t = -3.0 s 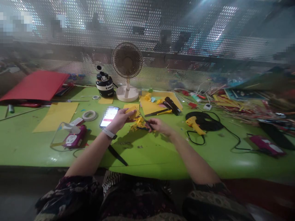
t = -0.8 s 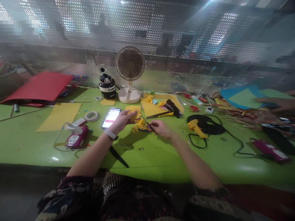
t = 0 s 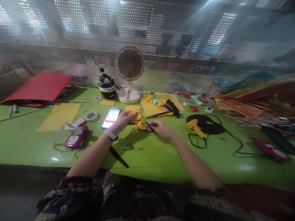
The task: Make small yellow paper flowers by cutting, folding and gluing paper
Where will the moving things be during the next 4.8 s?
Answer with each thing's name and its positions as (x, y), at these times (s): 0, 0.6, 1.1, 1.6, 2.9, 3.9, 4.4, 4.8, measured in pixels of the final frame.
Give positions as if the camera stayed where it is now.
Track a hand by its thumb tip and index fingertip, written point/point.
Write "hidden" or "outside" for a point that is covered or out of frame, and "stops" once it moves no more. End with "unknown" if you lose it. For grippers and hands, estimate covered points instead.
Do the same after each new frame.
black-handled scissors: (149, 125) (149, 126) (149, 126) (150, 126) (166, 124) stops
small yellow paper piece: (136, 117) (135, 118) (137, 120) (137, 121) (154, 125) stops
thin yellow paper strip: hidden hidden hidden (140, 116) (138, 119) (139, 132) (139, 123) (142, 126)
blue quilling tool: hidden hidden hidden hidden hidden (146, 129) (154, 124) (155, 120)
left hand: (138, 113)/(138, 114) (136, 112)/(138, 111) (136, 115)/(139, 110) (136, 116)/(139, 111) (137, 114)/(135, 113) (144, 127)/(147, 125) (139, 116)/(140, 118) (137, 110)/(142, 116)
right hand: (145, 127)/(148, 129) (145, 126)/(148, 129) (144, 127)/(147, 130) (144, 127)/(148, 130) (166, 127)/(168, 125) (144, 132)/(143, 132) (149, 120)/(150, 121) (149, 123)/(154, 124)

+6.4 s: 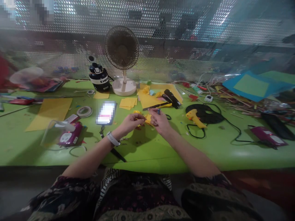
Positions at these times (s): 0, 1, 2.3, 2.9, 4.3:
thin yellow paper strip: (145, 120) (137, 120) (135, 115) (134, 114) (141, 114)
blue quilling tool: (158, 112) (157, 116) (144, 136) (147, 128) (148, 117)
left hand: (145, 120)/(145, 120) (141, 113)/(141, 113) (134, 106)/(134, 107) (134, 106)/(134, 107) (140, 115)/(141, 114)
right hand: (147, 110)/(152, 112) (152, 105)/(150, 111) (157, 110)/(156, 111) (147, 129)/(148, 129) (146, 114)/(148, 119)

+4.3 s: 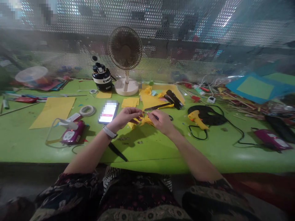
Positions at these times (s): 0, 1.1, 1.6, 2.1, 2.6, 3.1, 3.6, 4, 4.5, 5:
right hand: (148, 114)/(150, 119) (147, 113)/(147, 120) (148, 112)/(147, 121) (147, 112)/(145, 122) (148, 113)/(148, 123) (147, 113)/(147, 121) (146, 114)/(146, 121) (146, 115)/(146, 122) (147, 114)/(144, 120) (146, 115)/(143, 119)

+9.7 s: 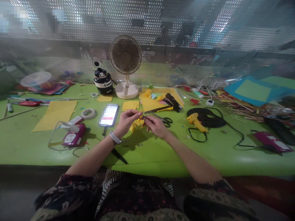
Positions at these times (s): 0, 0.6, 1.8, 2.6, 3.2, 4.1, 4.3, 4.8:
thin yellow paper strip: (142, 116) (142, 116) (140, 115) (139, 118) (138, 119) stops
blue quilling tool: (148, 120) (148, 118) (146, 120) (147, 122) (146, 125) stops
right hand: (143, 120)/(141, 120) (143, 120)/(141, 119) (141, 120)/(139, 119) (142, 123)/(141, 122) (141, 127)/(141, 129) (139, 131)/(139, 130) (140, 130)/(140, 128) (140, 128)/(140, 127)

